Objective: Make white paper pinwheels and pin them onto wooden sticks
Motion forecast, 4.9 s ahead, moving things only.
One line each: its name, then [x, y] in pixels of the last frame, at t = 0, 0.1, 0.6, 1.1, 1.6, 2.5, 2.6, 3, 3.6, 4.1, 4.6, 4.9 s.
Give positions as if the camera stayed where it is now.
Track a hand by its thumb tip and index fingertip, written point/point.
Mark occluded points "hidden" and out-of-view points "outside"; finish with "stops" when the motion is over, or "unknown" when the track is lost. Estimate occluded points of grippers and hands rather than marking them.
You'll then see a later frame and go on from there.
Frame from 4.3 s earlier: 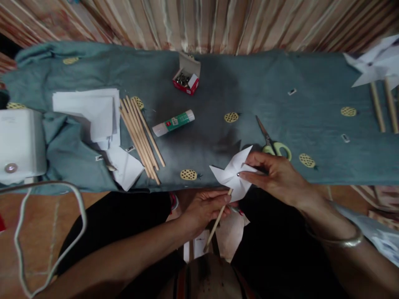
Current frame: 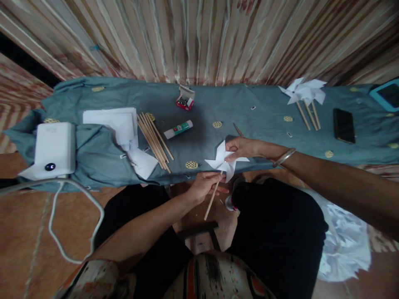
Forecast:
white paper pinwheel on wooden stick: [224, 162] [224, 162] [224, 163] [224, 162] [224, 162] [224, 163] [224, 164] [224, 163] [225, 163] [224, 163] [226, 157] [228, 145]
left hand: [224, 175]/[227, 177] [224, 175]/[227, 178] [223, 175]/[226, 177] [223, 175]/[226, 178] [224, 175]/[228, 177] [224, 175]/[227, 177] [222, 175]/[225, 177] [219, 176]/[222, 177] [229, 179]/[226, 183] [229, 178]/[226, 181] [229, 172]/[226, 176] [229, 160]/[228, 163]
right hand: [225, 165]/[226, 159] [225, 164]/[226, 159] [225, 164]/[226, 159] [225, 164]/[225, 160] [225, 164]/[224, 159] [225, 165]/[223, 160] [225, 165]/[224, 160] [225, 165]/[224, 161] [224, 165]/[223, 161] [224, 163]/[226, 159] [225, 149]/[225, 151] [254, 121]/[250, 123]

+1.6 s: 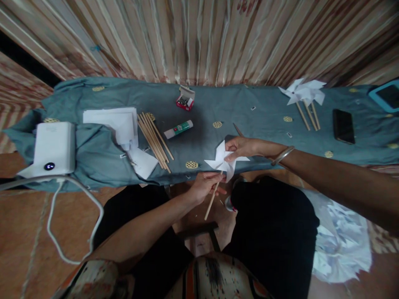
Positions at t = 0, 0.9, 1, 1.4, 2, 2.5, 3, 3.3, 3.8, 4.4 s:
white paper pinwheel on wooden stick: [224, 162] [225, 163] [224, 163] [224, 163] [225, 163] [224, 163] [226, 157] [228, 145] [221, 123] [222, 116]
left hand: [225, 175]/[228, 177] [224, 175]/[227, 177] [222, 175]/[225, 177] [219, 175]/[222, 177] [229, 179]/[226, 183] [229, 178]/[226, 181] [229, 172]/[226, 175] [229, 160]/[228, 163] [223, 139]/[223, 141] [225, 133]/[223, 136]
right hand: [225, 164]/[224, 159] [225, 164]/[224, 160] [225, 165]/[224, 160] [225, 164]/[224, 161] [225, 165]/[223, 161] [224, 163]/[226, 159] [225, 149]/[225, 151] [254, 121]/[250, 122] [237, 140]/[234, 143] [217, 155]/[217, 160]

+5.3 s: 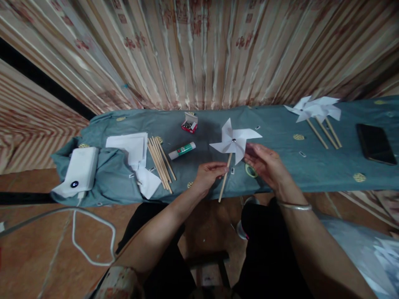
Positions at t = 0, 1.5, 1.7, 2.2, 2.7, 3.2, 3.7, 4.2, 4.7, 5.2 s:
right hand: [253, 147]/[248, 148] [268, 138]/[258, 146] [264, 142]/[263, 147] [255, 149]/[257, 153] [253, 151]/[252, 155] [245, 155]/[243, 160] [245, 156]/[242, 160] [242, 158]/[239, 161] [245, 156]/[245, 163] [254, 149]/[256, 149]

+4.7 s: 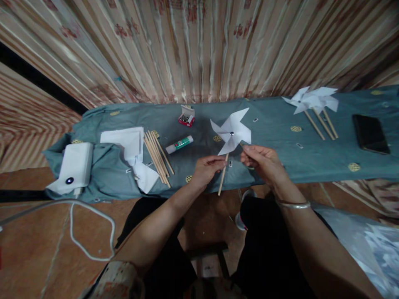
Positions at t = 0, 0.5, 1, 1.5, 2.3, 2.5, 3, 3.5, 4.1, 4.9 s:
right hand: [243, 147]/[242, 155] [251, 140]/[253, 141] [244, 145]/[248, 148] [238, 149]/[242, 152] [232, 152]/[237, 158] [233, 152]/[236, 157] [260, 138]/[259, 142] [252, 141]/[255, 142] [245, 146]/[248, 147] [238, 151]/[242, 156]

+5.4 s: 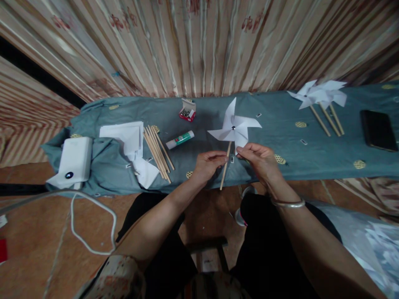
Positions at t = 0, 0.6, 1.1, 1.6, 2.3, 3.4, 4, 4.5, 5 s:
white paper pinwheel on wooden stick: [234, 131] [234, 131] [237, 135] [232, 130] [231, 130] [233, 129] [233, 126] [228, 115] [276, 99]
left hand: [230, 158]/[230, 156] [231, 158]/[230, 156] [234, 161]/[231, 159] [232, 155]/[228, 154] [232, 155]/[228, 153] [234, 155]/[231, 154] [235, 152]/[231, 151] [233, 143]/[228, 143] [234, 148]/[232, 147]
right hand: [236, 149]/[240, 154] [236, 149]/[238, 156] [261, 133]/[263, 133] [247, 137]/[249, 139] [237, 144]/[240, 148] [233, 148]/[237, 153] [229, 152]/[235, 156] [222, 162]/[224, 160] [270, 142]/[274, 143]

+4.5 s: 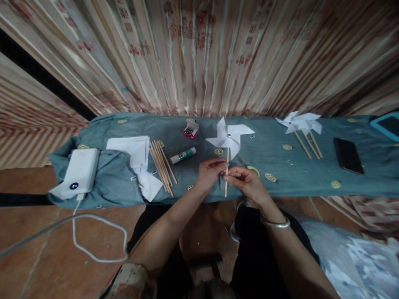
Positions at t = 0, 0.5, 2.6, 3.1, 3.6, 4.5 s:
white paper pinwheel on wooden stick: [229, 139] [267, 127] stops
left hand: [234, 164]/[229, 163] [234, 168]/[231, 166] [235, 194]/[235, 195] unknown
right hand: [223, 179]/[225, 177] [263, 163]/[267, 164] unknown

